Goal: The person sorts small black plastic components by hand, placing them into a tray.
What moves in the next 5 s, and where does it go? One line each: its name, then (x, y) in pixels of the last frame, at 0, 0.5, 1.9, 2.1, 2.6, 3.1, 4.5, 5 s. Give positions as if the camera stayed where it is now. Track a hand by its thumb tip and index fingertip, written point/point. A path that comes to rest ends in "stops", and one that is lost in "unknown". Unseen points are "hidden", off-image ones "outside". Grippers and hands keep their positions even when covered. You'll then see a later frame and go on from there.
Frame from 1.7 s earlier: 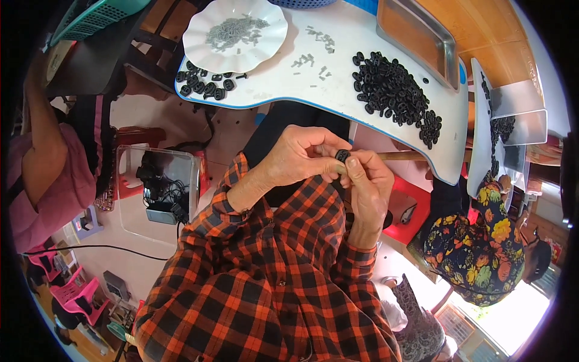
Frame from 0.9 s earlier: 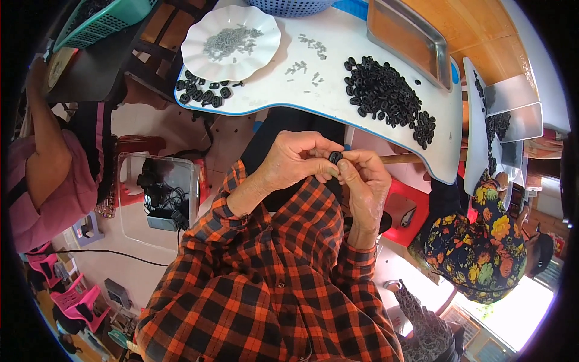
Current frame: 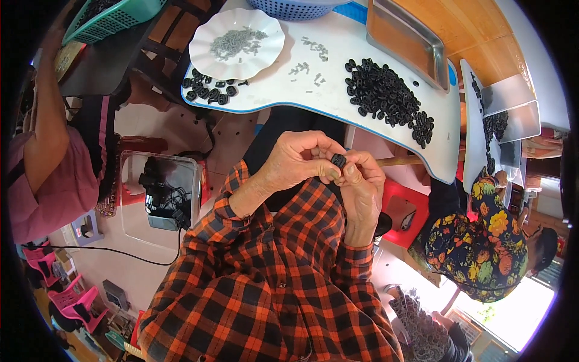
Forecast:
left hand: (337, 168)/(342, 155) (337, 183)/(340, 169) (334, 164)/(335, 154) (333, 154)/(332, 158) (331, 145)/(332, 158) (330, 145)/(332, 155) (301, 100)/(303, 94) (308, 114)/(310, 110)
right hand: (350, 163)/(347, 159) (346, 171)/(346, 174) (346, 162)/(348, 158) (343, 161)/(341, 159) (344, 156)/(341, 156) (341, 155)/(342, 156) (326, 150)/(328, 148) (335, 140)/(335, 138)

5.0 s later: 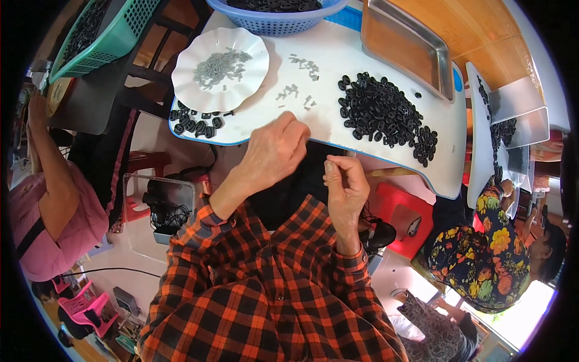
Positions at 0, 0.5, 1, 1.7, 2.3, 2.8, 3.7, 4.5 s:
tiny metal spring: hidden hidden hidden (329, 168) (327, 165) (322, 156) (323, 162) hidden
small black plastic plunger: hidden hidden hidden (366, 140) (366, 140) (337, 161) (328, 163) (326, 167)
left hand: (299, 139)/(301, 137) (322, 174)/(327, 174) (326, 174)/(331, 172) (324, 170)/(327, 168) (319, 163)/(325, 164) (313, 156)/(324, 160) (316, 157)/(325, 162) (318, 161)/(318, 164)
right hand: (328, 165)/(328, 162) (331, 171)/(331, 167) (337, 170)/(336, 167) (370, 147)/(372, 144) (369, 143)/(373, 142) (341, 165)/(341, 157) (333, 167)/(333, 160) (330, 172)/(331, 166)

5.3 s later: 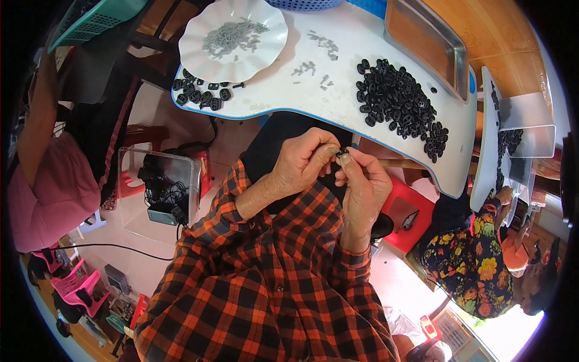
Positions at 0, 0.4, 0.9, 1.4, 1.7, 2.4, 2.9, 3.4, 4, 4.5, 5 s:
small black plastic plunger: (342, 152) (339, 153) (339, 151) (341, 153) (341, 152) (345, 155) (365, 155) (370, 156) stops
black plastic cord lock housing: hidden hidden hidden hidden hidden hidden hidden hidden (367, 123) (362, 124) (354, 142)
left hand: (334, 147)/(335, 145) (333, 147)/(329, 146) (333, 145)/(330, 147) (333, 145)/(332, 147) (334, 147)/(332, 149) (339, 149)/(337, 153) (362, 128)/(363, 123) (361, 129)/(365, 120) (362, 129)/(363, 118) (357, 131)/(358, 123) (350, 148)/(358, 134)
right hand: (349, 155)/(349, 149) (342, 158)/(344, 153) (342, 156)/(344, 154) (345, 158)/(346, 151) (345, 158)/(345, 153) (346, 159)/(347, 155) (368, 160)/(370, 156) (374, 163)/(373, 158) (378, 161)/(377, 156) (373, 162)/(373, 153) (377, 158)/(378, 151)

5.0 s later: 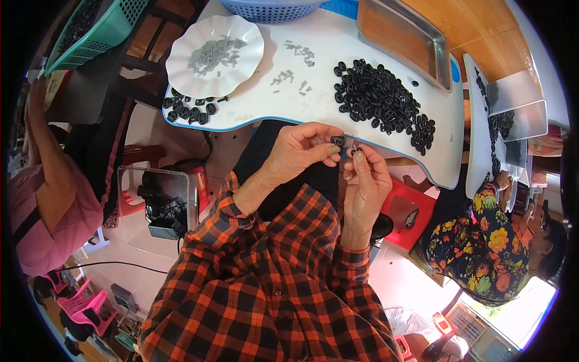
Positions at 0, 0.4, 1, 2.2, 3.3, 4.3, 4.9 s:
small black plastic plunger: (355, 151) (351, 149) (348, 148) (342, 146) (337, 147) (336, 151) (334, 151)
right hand: (361, 155)/(362, 147) (356, 153)/(358, 145) (354, 151)/(357, 144) (348, 150)/(349, 143) (342, 152)/(344, 144) (340, 156)/(342, 149) (339, 156)/(341, 149)

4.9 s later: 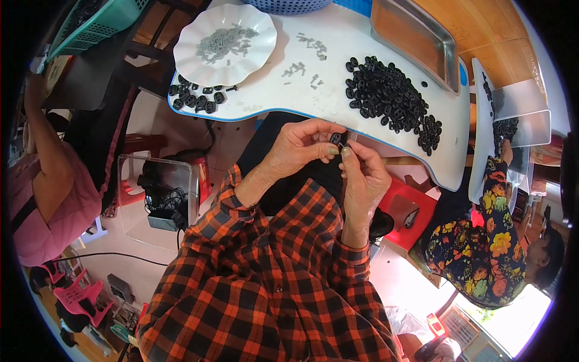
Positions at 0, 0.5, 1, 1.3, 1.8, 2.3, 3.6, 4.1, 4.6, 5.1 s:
black plastic cord lock housing: (336, 138) (337, 138) (337, 141) (338, 143) (338, 147) (338, 149) (338, 160) (342, 173) (339, 162) (335, 155)
left hand: (335, 149)/(342, 130) (335, 148)/(344, 130) (336, 150)/(343, 132) (337, 154)/(344, 137) (338, 156)/(345, 141) (339, 159)/(345, 143) (334, 169)/(344, 153) (339, 183)/(347, 169) (334, 172)/(345, 156) (335, 165)/(340, 148)
right hand: (347, 152)/(349, 145) (348, 150)/(350, 143) (347, 151)/(349, 144) (347, 152)/(349, 145) (346, 153)/(347, 146) (346, 154)/(346, 149) (345, 162)/(345, 162) (344, 175)/(348, 174) (348, 164)/(344, 163) (345, 158)/(339, 158)

